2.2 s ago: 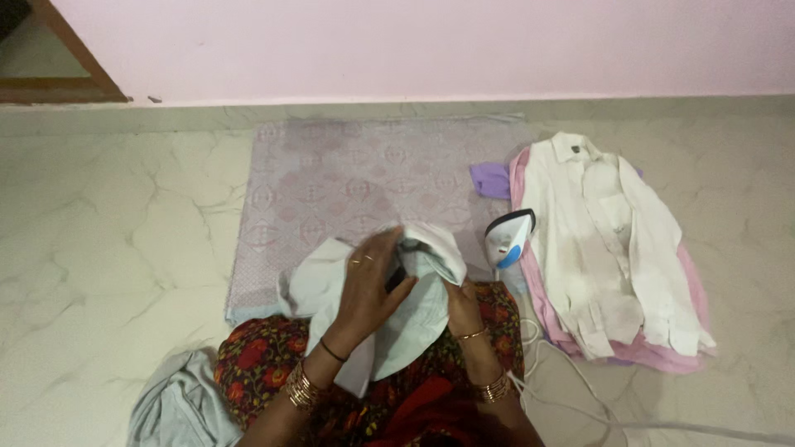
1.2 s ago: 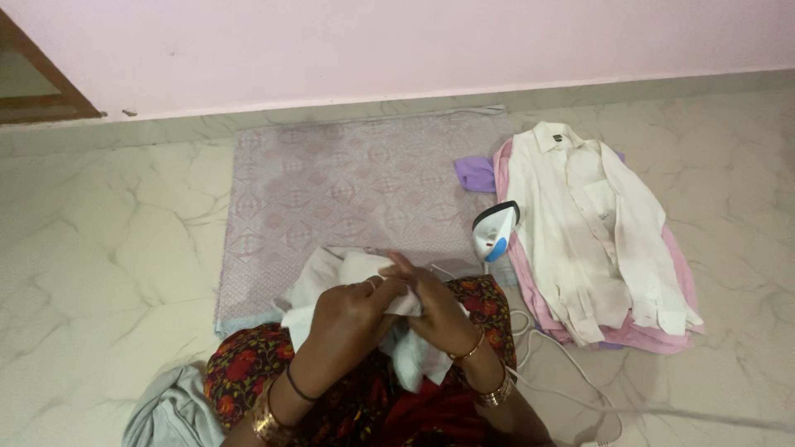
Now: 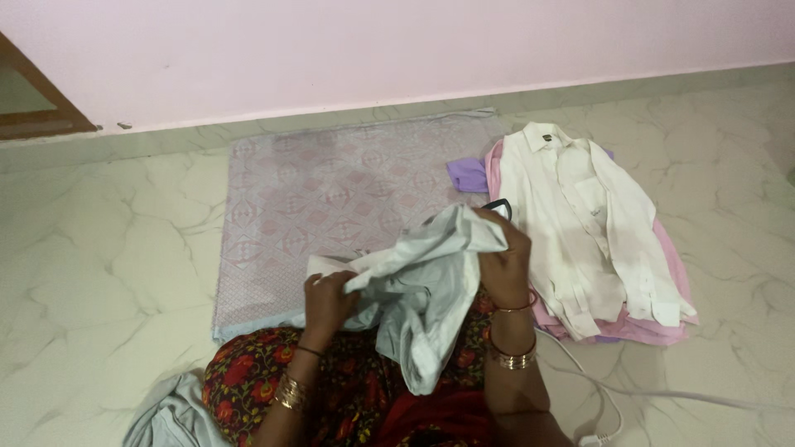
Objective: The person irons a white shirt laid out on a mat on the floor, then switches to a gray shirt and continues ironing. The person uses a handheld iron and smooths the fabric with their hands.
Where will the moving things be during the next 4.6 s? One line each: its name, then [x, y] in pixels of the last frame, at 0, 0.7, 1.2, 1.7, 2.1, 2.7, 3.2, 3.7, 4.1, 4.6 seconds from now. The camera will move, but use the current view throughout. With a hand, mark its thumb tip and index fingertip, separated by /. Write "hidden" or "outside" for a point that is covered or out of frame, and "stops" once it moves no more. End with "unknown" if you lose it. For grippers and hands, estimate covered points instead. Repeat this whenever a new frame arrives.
light gray short-sleeved shirt: [416, 283] [349, 264] [368, 301] [325, 269] [311, 238] [310, 224] [313, 212] [310, 209] [316, 213] [321, 216]
left hand: [358, 290]/[356, 275] [155, 242]/[141, 239] [215, 302]/[205, 300] [203, 212]/[206, 215] [235, 191]/[195, 176] [236, 276]/[215, 276] [338, 281]/[325, 267] [378, 288]/[389, 278] [395, 299]/[402, 294] [403, 308]/[410, 297]
right hand: [473, 235]/[473, 212] [488, 185]/[484, 182] [458, 194]/[468, 202] [402, 127]/[415, 137] [381, 147]/[395, 136] [394, 252]/[399, 249] [389, 276]/[394, 266] [396, 244]/[407, 236] [417, 234]/[414, 223] [427, 237]/[428, 237]

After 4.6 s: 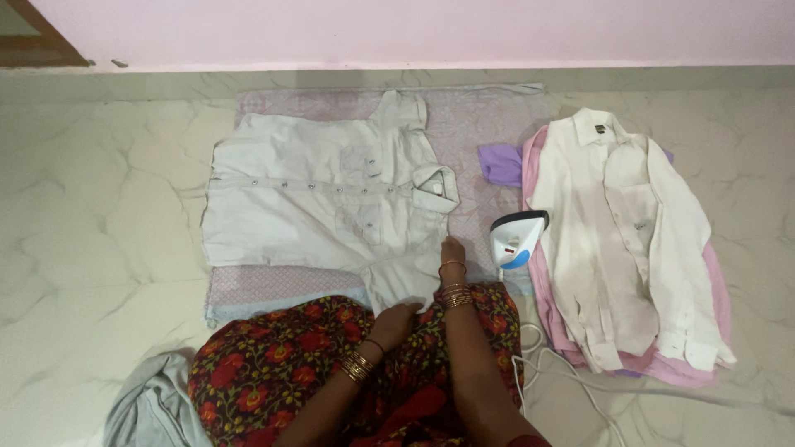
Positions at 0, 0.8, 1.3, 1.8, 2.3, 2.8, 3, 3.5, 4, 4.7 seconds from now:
light gray short-sleeved shirt: [329, 196] [324, 187] [315, 188] [313, 191] [316, 199] [316, 199] [316, 199] [316, 199] [316, 199] [312, 206]
white and blue electric iron: [517, 240] [517, 240] [517, 240] [517, 240] [517, 240] [507, 237] [493, 234] [382, 224] [364, 241] [364, 255]
left hand: [413, 316]/[421, 304] [385, 271]/[385, 262] [401, 294]/[394, 294] [407, 312]/[409, 303] [279, 278]/[281, 269] [269, 276]/[270, 272] [274, 275]/[274, 272] [330, 294]/[331, 287] [272, 266]/[272, 263] [200, 269]/[203, 267]
right hand: [444, 234]/[446, 232] [423, 270]/[424, 264] [420, 262]/[419, 266] [422, 257]/[422, 255] [502, 251]/[543, 256] [500, 243]/[524, 241] [490, 245]/[511, 241] [397, 240]/[396, 220] [366, 244]/[357, 223] [360, 234]/[376, 221]

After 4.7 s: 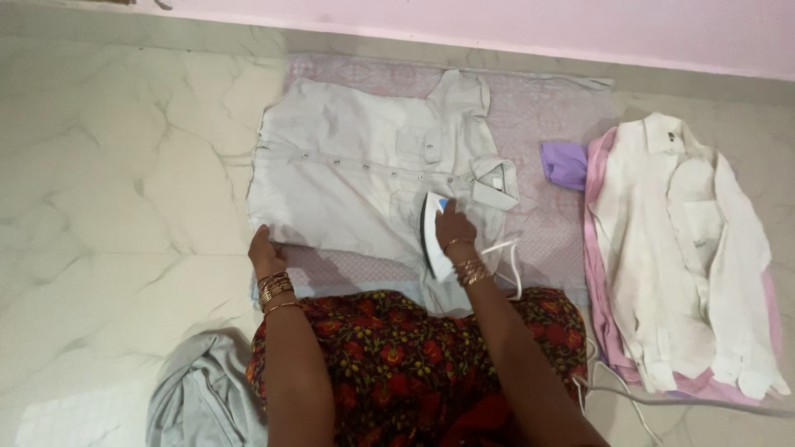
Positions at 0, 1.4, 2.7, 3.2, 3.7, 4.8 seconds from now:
white and blue electric iron: [442, 236] [458, 215] [463, 236] [461, 249] [472, 241] [465, 235]
left hand: [266, 227]/[267, 224] [259, 243]/[259, 235] [298, 225]/[287, 217] [318, 229]/[316, 220] [312, 229]/[312, 222] [280, 226]/[263, 231]
right hand: [438, 212]/[454, 200] [456, 190]/[474, 179] [460, 210]/[480, 197] [468, 222]/[497, 213] [478, 212]/[505, 203] [462, 214]/[476, 194]

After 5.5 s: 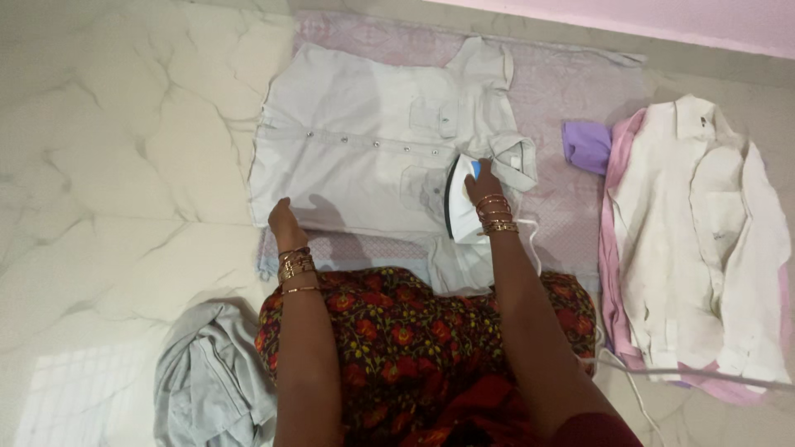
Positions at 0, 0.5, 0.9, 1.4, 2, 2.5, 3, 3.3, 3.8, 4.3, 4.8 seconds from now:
light gray short-sleeved shirt: [391, 149] [388, 148] [388, 145] [388, 149] [382, 148] [381, 143] stops
white and blue electric iron: [467, 199] [459, 237] [449, 217] [432, 195] [411, 212] [338, 204] [331, 202] [373, 213] [299, 201] [324, 192] [340, 188]
left hand: [286, 198]/[286, 200] [286, 199]/[288, 204] [272, 204]/[282, 210] [276, 198]/[284, 200] [262, 184]/[273, 181] [257, 187]/[267, 183] [246, 200]/[263, 197] [246, 199]/[261, 194] [243, 202]/[262, 200] [250, 199]/[267, 198] [261, 186]/[253, 200]
right hand: [466, 175]/[481, 158] [456, 225]/[466, 199] [447, 200]/[456, 175] [428, 183]/[427, 156] [403, 209]/[390, 186] [334, 201]/[316, 181] [331, 201]/[313, 181] [371, 213]/[356, 193] [295, 194]/[287, 171] [317, 182]/[316, 156] [334, 178]/[336, 153]

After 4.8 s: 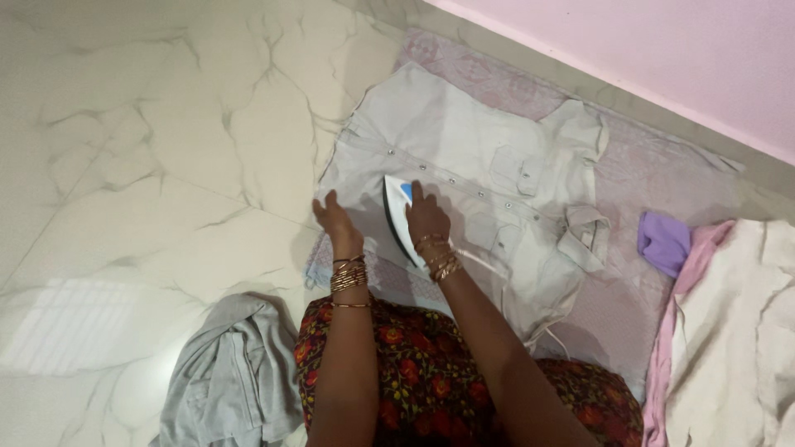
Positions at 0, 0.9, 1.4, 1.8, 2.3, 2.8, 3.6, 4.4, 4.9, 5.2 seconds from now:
white and blue electric iron: [409, 219] [394, 249] [385, 185] [385, 240] [406, 227] [416, 235] [434, 210] [437, 246] [447, 227] [441, 252]
left hand: [332, 192]/[315, 199] [333, 190]/[319, 194] [325, 191]/[319, 199] [318, 194]/[308, 198] [324, 194]/[316, 208] [348, 195]/[323, 201] [364, 218]/[336, 202] [401, 256]/[353, 213] [403, 259]/[354, 214] [402, 263]/[355, 213]
right hand: [407, 207]/[418, 182] [394, 241]/[391, 214] [385, 173]/[388, 146] [391, 232]/[383, 207] [405, 216]/[414, 190] [419, 225]/[425, 198] [436, 194]/[444, 168] [438, 229]/[461, 211] [453, 206]/[479, 191] [448, 231]/[477, 214]

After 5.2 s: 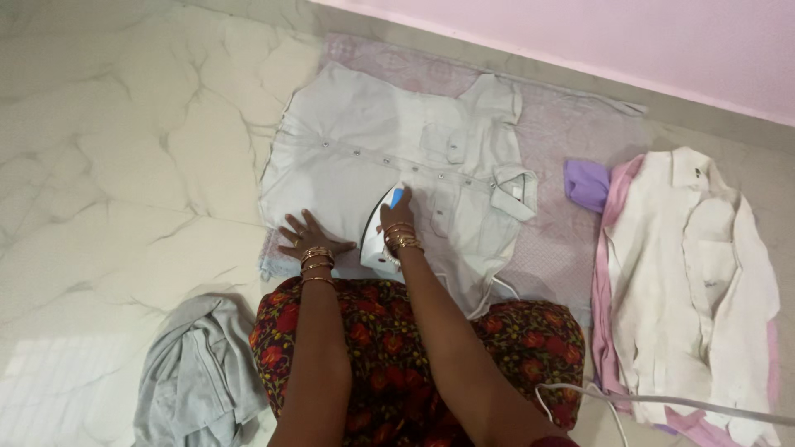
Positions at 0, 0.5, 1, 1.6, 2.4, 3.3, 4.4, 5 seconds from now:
white and blue electric iron: [385, 227] [393, 234] [417, 220] [436, 244] [433, 236] [432, 222] [468, 229] [470, 256]
left hand: [354, 248]/[301, 211] [346, 245]/[292, 219] [344, 249]/[291, 221] [341, 247]/[289, 219] [344, 246]/[288, 220] [319, 239]/[287, 220] [334, 246]/[284, 220] [339, 247]/[286, 219]
right hand: [386, 206]/[409, 187] [395, 212]/[416, 193] [416, 204]/[431, 183] [437, 226]/[447, 204] [434, 216]/[447, 196] [431, 207]/[448, 186] [474, 212]/[489, 196] [472, 237]/[482, 217]

